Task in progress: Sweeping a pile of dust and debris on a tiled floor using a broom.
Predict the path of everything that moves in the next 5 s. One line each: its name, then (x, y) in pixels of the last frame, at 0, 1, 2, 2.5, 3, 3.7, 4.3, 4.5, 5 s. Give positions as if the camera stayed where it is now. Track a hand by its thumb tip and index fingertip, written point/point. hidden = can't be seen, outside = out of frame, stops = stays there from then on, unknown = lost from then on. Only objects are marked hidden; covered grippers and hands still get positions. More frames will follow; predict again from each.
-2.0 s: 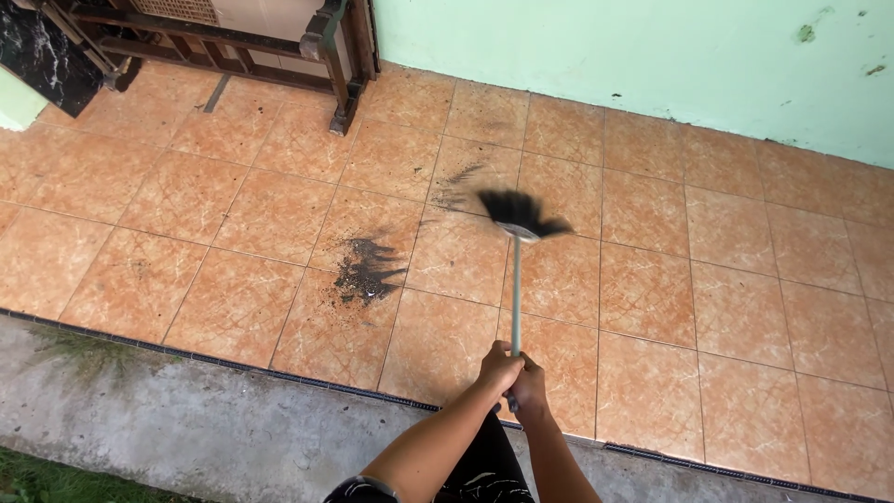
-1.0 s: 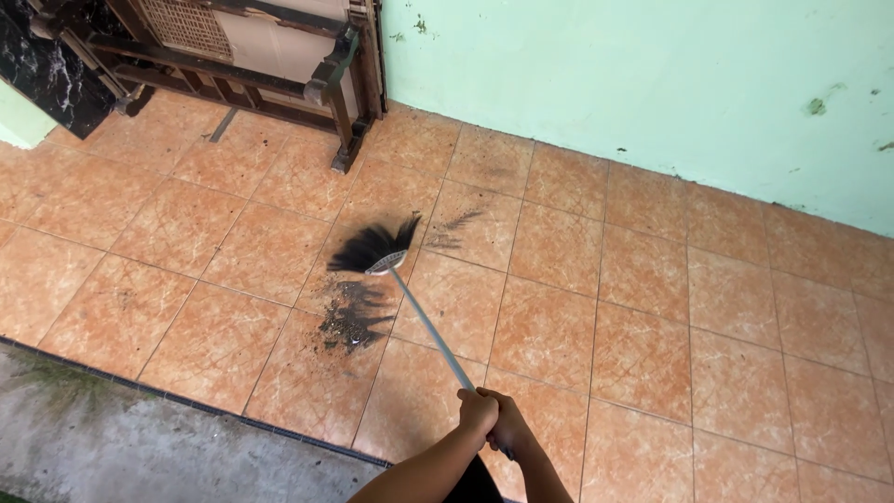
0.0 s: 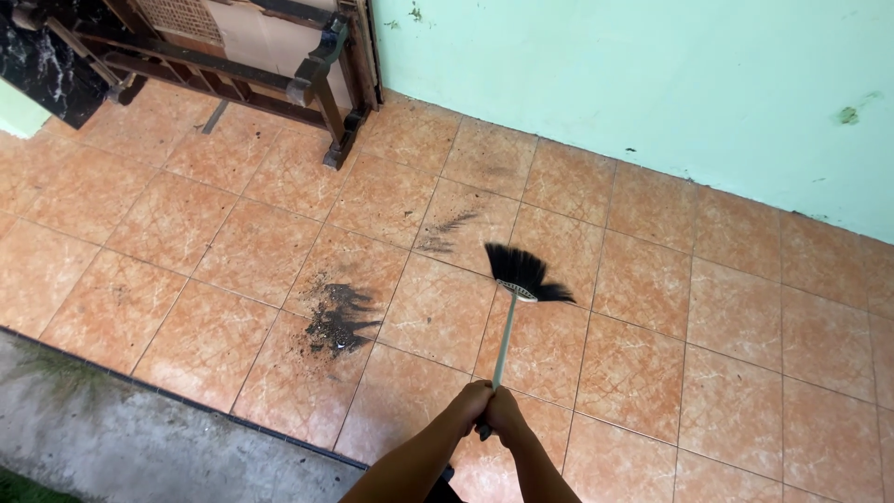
black-bristled broom with grey handle: (513, 302) (460, 245) (470, 269) (394, 257) (515, 264) (530, 258) (430, 216) (443, 191) (551, 218)
left hand: (489, 389)/(500, 393) (514, 364)/(503, 362) (480, 349)/(487, 357) (490, 345)/(475, 348) (523, 338)/(511, 340) (507, 289)/(510, 303) (511, 265)/(496, 277) (532, 262)/(509, 266) (559, 273)/(548, 280)
right hand: (481, 395)/(477, 397) (495, 372)/(491, 358) (469, 358)/(464, 365) (468, 355)/(459, 352) (510, 338)/(501, 338) (495, 298)/(490, 304) (497, 273)/(491, 282) (513, 268)/(503, 269) (550, 281)/(539, 284)

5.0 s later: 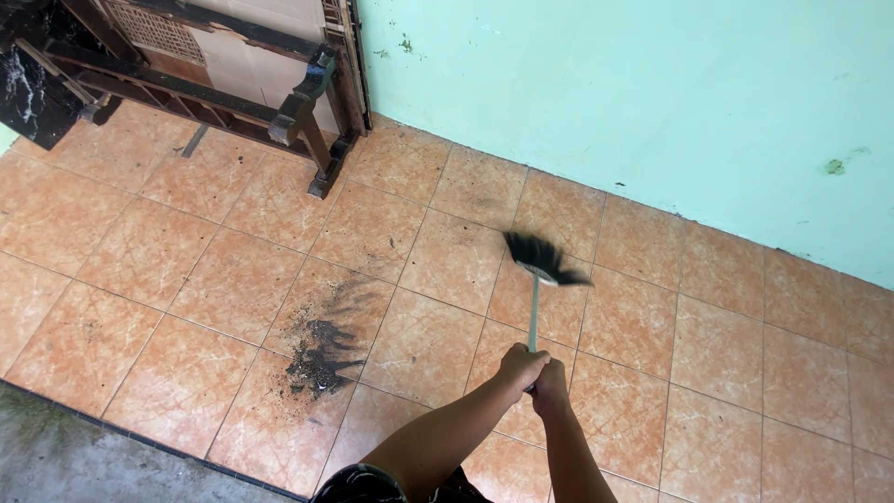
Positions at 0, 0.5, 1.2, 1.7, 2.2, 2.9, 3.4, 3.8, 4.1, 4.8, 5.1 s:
black-bristled broom with grey handle: (536, 285) (532, 325) (396, 309) (510, 269) (568, 341) (450, 275) (423, 251) (535, 272) (533, 304) (427, 254) (457, 209)
left hand: (546, 354)/(534, 356) (511, 379)/(512, 392) (511, 375)/(500, 387) (558, 380)/(541, 377) (562, 385)/(551, 398) (503, 354)/(505, 372) (529, 369)/(509, 373) (548, 360)/(538, 364) (524, 367)/(515, 373) (505, 320)/(499, 334) (539, 324)/(519, 319)
right hand: (536, 354)/(524, 358) (498, 385)/(493, 394) (496, 383)/(480, 385) (540, 383)/(529, 378) (548, 382)/(536, 385) (492, 371)/(488, 379) (514, 376)/(502, 373) (537, 364)/(528, 364) (518, 368)/(506, 373) (494, 331)/(486, 337) (522, 325)/(511, 316)

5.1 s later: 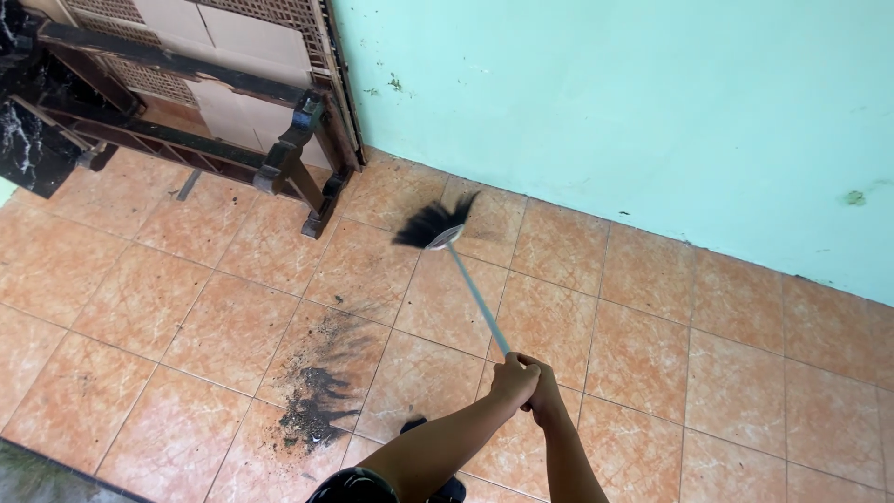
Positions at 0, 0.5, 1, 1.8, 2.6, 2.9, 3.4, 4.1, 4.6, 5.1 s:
black-bristled broom with grey handle: (453, 250) (539, 276) (502, 257) (439, 239) (559, 253) (537, 228) (462, 209) (590, 199) (574, 215) (512, 189)
left hand: (534, 366)/(515, 359) (555, 347)/(537, 347) (512, 326)/(505, 333) (541, 335)/(512, 341) (556, 301)/(546, 316) (543, 294)/(541, 312) (569, 265)/(554, 280) (625, 256)/(597, 262) (571, 237)/(557, 244) (526, 231)/(520, 242)
right hand: (517, 367)/(508, 356) (543, 350)/(535, 352) (510, 329)/(501, 337) (517, 338)/(506, 335) (546, 308)/(535, 316) (537, 295)/(530, 307) (551, 269)/(537, 273) (588, 296)/(584, 271) (558, 254)/(542, 255) (521, 241)/(516, 250)

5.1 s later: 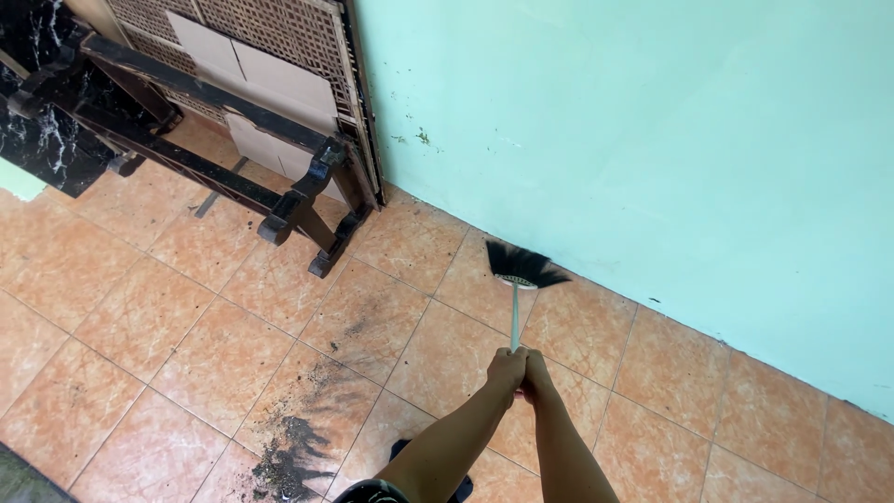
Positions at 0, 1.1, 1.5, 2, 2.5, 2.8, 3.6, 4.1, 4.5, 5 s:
black-bristled broom with grey handle: (515, 291) (550, 315) (547, 335) (476, 294) (409, 313) (459, 286) (527, 310) (490, 288) (456, 277) (395, 280)
left hand: (523, 347)/(516, 353) (577, 392)/(551, 385) (536, 379)/(527, 387) (483, 367)/(482, 378) (528, 363)/(504, 380) (563, 380)/(527, 382) (523, 353)/(511, 358) (480, 325)/(475, 340) (459, 322)/(458, 340) (468, 335)/(454, 347)
right hand: (518, 350)/(510, 359) (559, 383)/(550, 387) (533, 381)/(520, 386) (477, 374)/(471, 384) (511, 372)/(503, 378) (538, 378)/(525, 378) (521, 352)/(507, 350) (479, 329)/(467, 334) (461, 327)/(455, 337) (458, 340)/(454, 351)

